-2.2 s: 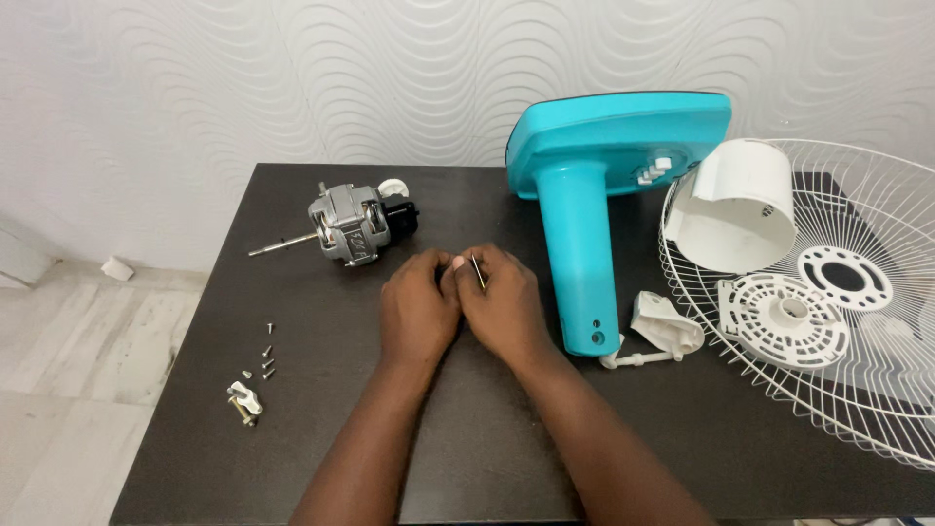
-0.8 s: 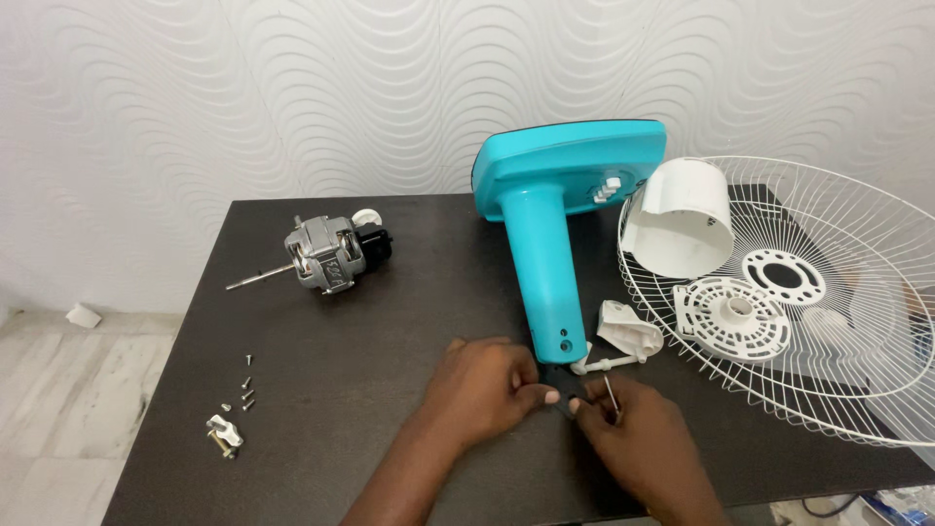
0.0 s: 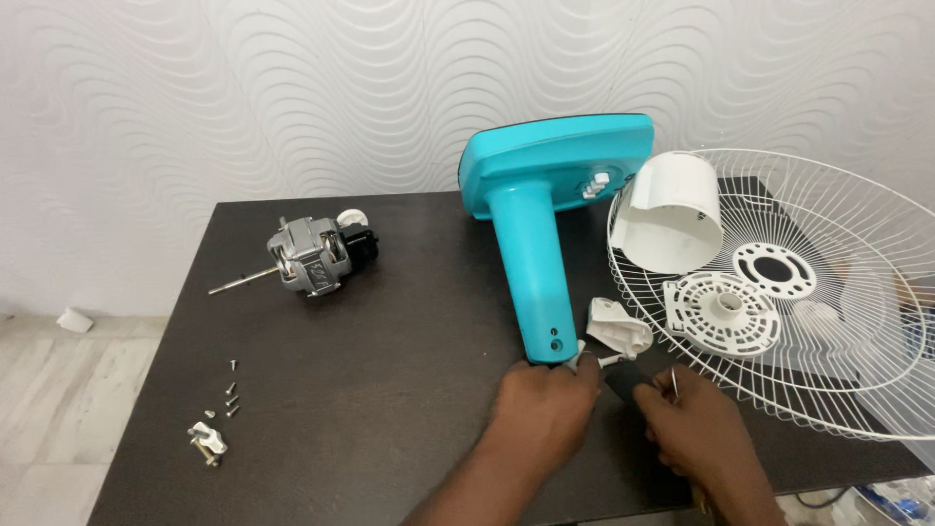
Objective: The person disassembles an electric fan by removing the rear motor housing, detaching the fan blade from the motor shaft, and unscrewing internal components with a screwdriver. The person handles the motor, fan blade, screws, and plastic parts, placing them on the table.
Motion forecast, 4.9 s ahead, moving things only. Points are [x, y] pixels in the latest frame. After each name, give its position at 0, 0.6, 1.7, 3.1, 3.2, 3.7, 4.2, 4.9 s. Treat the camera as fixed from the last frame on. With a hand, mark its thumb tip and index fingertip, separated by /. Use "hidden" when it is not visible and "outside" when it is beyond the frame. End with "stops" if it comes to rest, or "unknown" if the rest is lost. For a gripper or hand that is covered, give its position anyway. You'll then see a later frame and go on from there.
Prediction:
yellow-handled screwdriver: [675, 387] [686, 393] [681, 406] [666, 401] [644, 402] hidden hidden [404, 283]
flat black plastic plate: [627, 380] [651, 374] [654, 373] [654, 368] [650, 377] stops
long white plastic pin: [608, 361] [610, 376] [616, 428] [626, 362] stops
left hand: [584, 399]/[582, 376] [572, 397]/[574, 393] [618, 446]/[608, 427] [593, 408]/[593, 379] [596, 401]/[585, 399] [554, 408]/[540, 408] [443, 356]/[425, 358] [379, 287]/[371, 292]
right hand: [639, 392]/[650, 402] [656, 392]/[672, 424] [644, 407]/[660, 402] [631, 388]/[647, 409] [620, 392]/[635, 411] [560, 398]/[570, 407] [446, 367]/[466, 382] [387, 273]/[399, 281]

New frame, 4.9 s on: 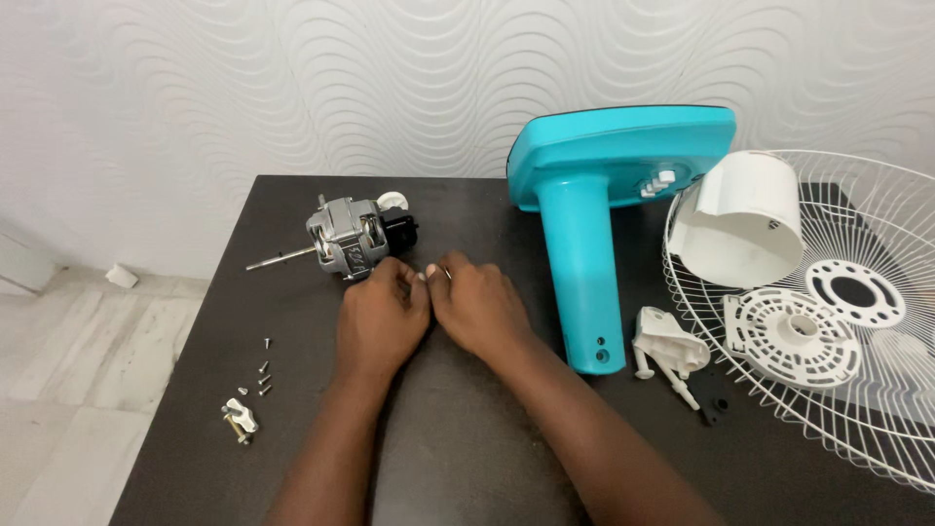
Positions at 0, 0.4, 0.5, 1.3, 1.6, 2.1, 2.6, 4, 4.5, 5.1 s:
yellow-handled screwdriver: [447, 276] [457, 289] [453, 289] [456, 291] [457, 292] [451, 290] [440, 291] [430, 295] [418, 284] [415, 289]
grey metal fan motor: [351, 235] [351, 235] [342, 232] [331, 222] [327, 220] [324, 218] [359, 213] [391, 219] stops
small white plastic disc: [392, 202] [392, 202] [386, 202] [386, 230] [373, 246] [364, 253] [373, 255] [370, 259] [373, 261] [372, 267]
left hand: [421, 279]/[412, 283] [396, 261]/[390, 280] [396, 255]/[387, 279] [333, 251]/[332, 271] [312, 243]/[301, 256] [348, 242]/[292, 246] [354, 243]/[320, 239] [350, 235]/[354, 245] [336, 234]/[355, 252] [352, 234]/[352, 256]
right hand: [431, 265]/[441, 273] [442, 279]/[449, 269] [439, 282]/[447, 270] [440, 281]/[447, 281] [440, 281]/[447, 282] [435, 281]/[441, 282] [434, 292]/[434, 286] [418, 298]/[410, 279] [408, 291]/[413, 268] [412, 298]/[407, 277]

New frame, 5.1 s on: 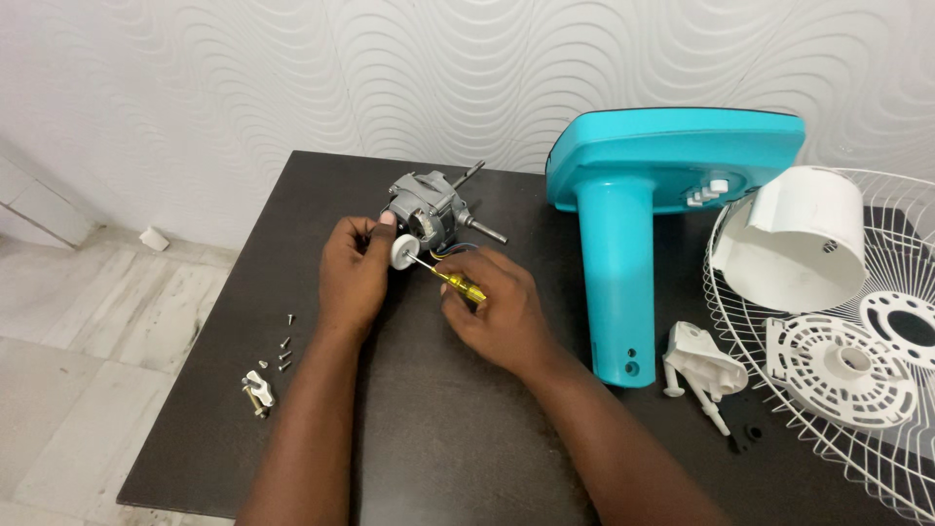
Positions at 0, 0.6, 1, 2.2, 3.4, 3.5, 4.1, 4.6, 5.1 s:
small white plastic disc: [405, 251] [405, 251] [404, 251] [407, 254] [412, 257] [413, 258] [433, 269] stops
left hand: [389, 215]/[385, 238] [390, 216]/[395, 237] [390, 215]/[395, 238] [393, 228]/[395, 243] [391, 229]/[397, 244] [393, 228]/[398, 239] [411, 239]/[411, 249] stops
right hand: [445, 288]/[442, 266] [443, 285]/[443, 269] [444, 287]/[446, 268] [448, 271]/[452, 236] [459, 294]/[452, 258] [465, 297]/[463, 270] [443, 276]/[448, 265] stops

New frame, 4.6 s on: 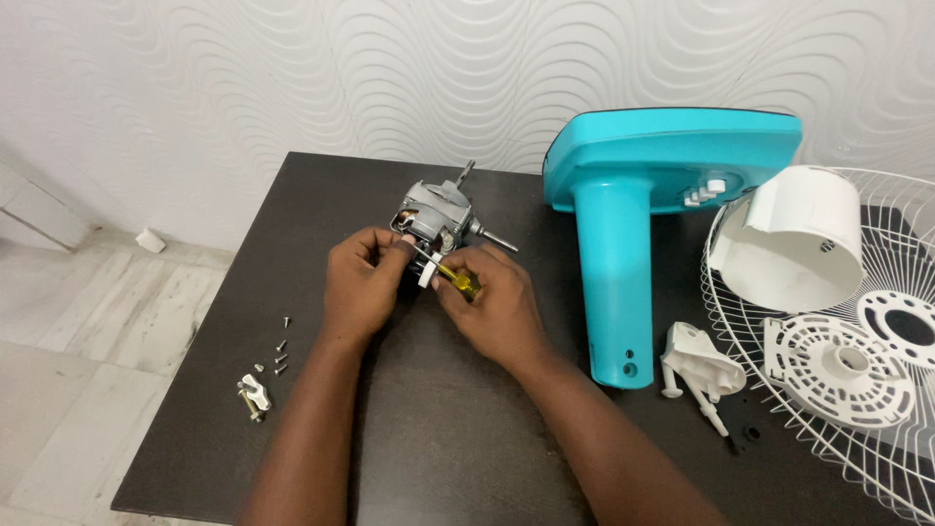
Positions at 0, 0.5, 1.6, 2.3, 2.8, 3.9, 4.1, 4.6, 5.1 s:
small white plastic disc: [430, 270] [428, 271] [432, 270] [432, 271] [436, 268] [444, 272] [443, 280] stops
left hand: [406, 243]/[408, 251] [406, 243]/[409, 250] [408, 244]/[411, 256] [409, 241]/[409, 254] [425, 258]/[416, 248] [414, 253]/[409, 248] [412, 250]/[406, 244] [401, 241]/[393, 231] [402, 245]/[385, 222]
right hand: [438, 281]/[445, 265] [437, 281]/[446, 268] [439, 284]/[449, 268] [445, 280]/[455, 268] [446, 275]/[459, 263] [450, 277]/[464, 269] [452, 286]/[466, 274] [453, 280]/[465, 264] [457, 273]/[467, 262]

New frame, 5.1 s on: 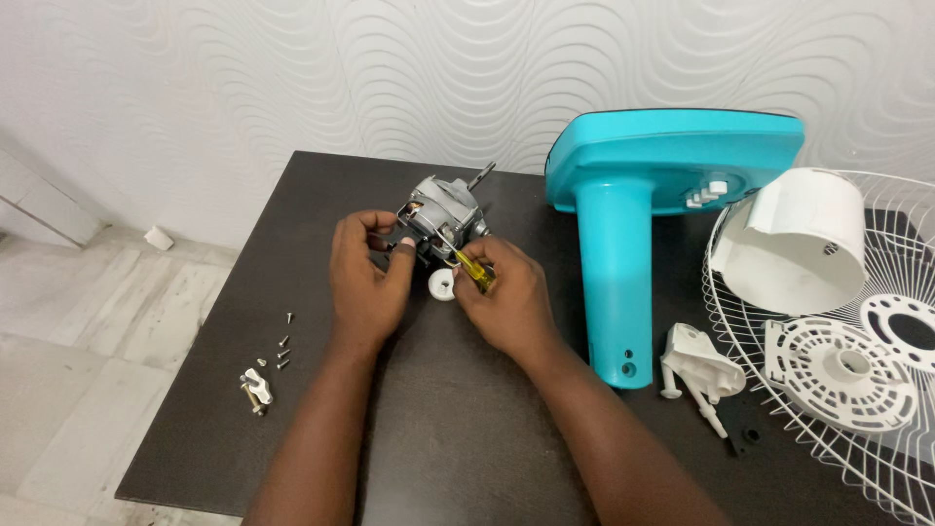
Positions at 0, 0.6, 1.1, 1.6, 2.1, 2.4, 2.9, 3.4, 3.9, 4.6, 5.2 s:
yellow-handled screwdriver: [463, 259] [469, 254] [479, 253] [472, 269] [449, 279] stops
small screw with washer head: hidden hidden hidden hidden hidden hidden hidden [391, 325] [339, 335] [309, 348] [289, 354]
left hand: [405, 243]/[388, 220] [428, 259]/[422, 240] [454, 272]/[447, 260] [444, 285]/[431, 275] [404, 318]/[386, 314] [401, 318]/[386, 313] [394, 318]/[381, 316] [418, 341]/[399, 309] [375, 353]/[348, 323] [352, 367]/[327, 342] [350, 360]/[318, 338]
right hand: [459, 271]/[469, 260] [460, 267]/[469, 251] [463, 264]/[467, 253] [452, 282]/[451, 268] [433, 300]/[437, 292] [433, 299]/[437, 293] [434, 298]/[438, 293] [437, 298]/[441, 291] [436, 297]/[440, 291] [438, 298]/[442, 292] [441, 291]/[447, 285]

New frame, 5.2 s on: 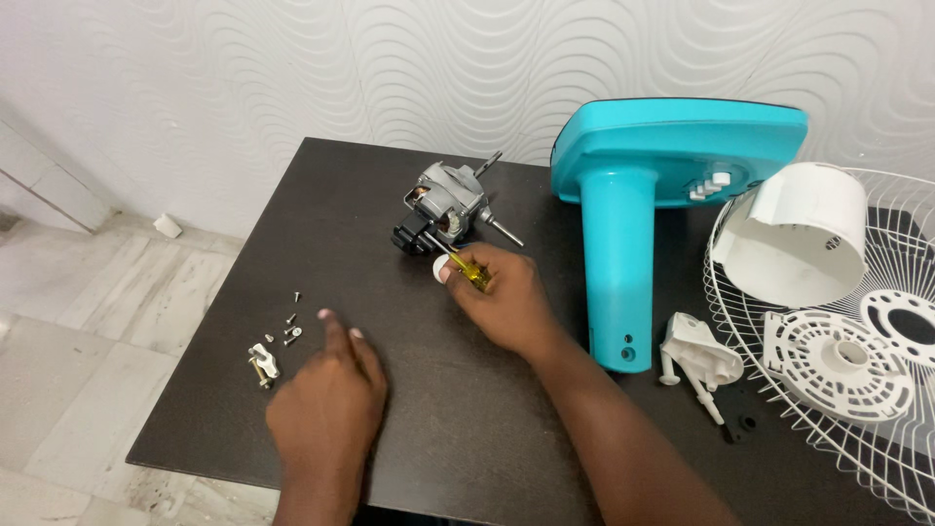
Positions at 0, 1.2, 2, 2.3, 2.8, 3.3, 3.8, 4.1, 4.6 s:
yellow-handled screwdriver: [457, 260] [453, 266] [458, 258] [459, 258] [457, 268] [467, 274] [467, 274] [466, 275] [475, 271]
left hand: [356, 338]/[326, 317] [427, 296]/[428, 264] [445, 284]/[426, 261] [447, 291]/[432, 258] [437, 287]/[430, 265] [427, 279]/[414, 268] stops
right hand: [446, 274]/[451, 269] [448, 281]/[451, 262] [456, 278]/[455, 265] [454, 279]/[455, 271] [443, 275]/[451, 271] [452, 271]/[463, 277] [459, 275]/[466, 275] [457, 275]/[464, 271] [462, 269]/[472, 270]

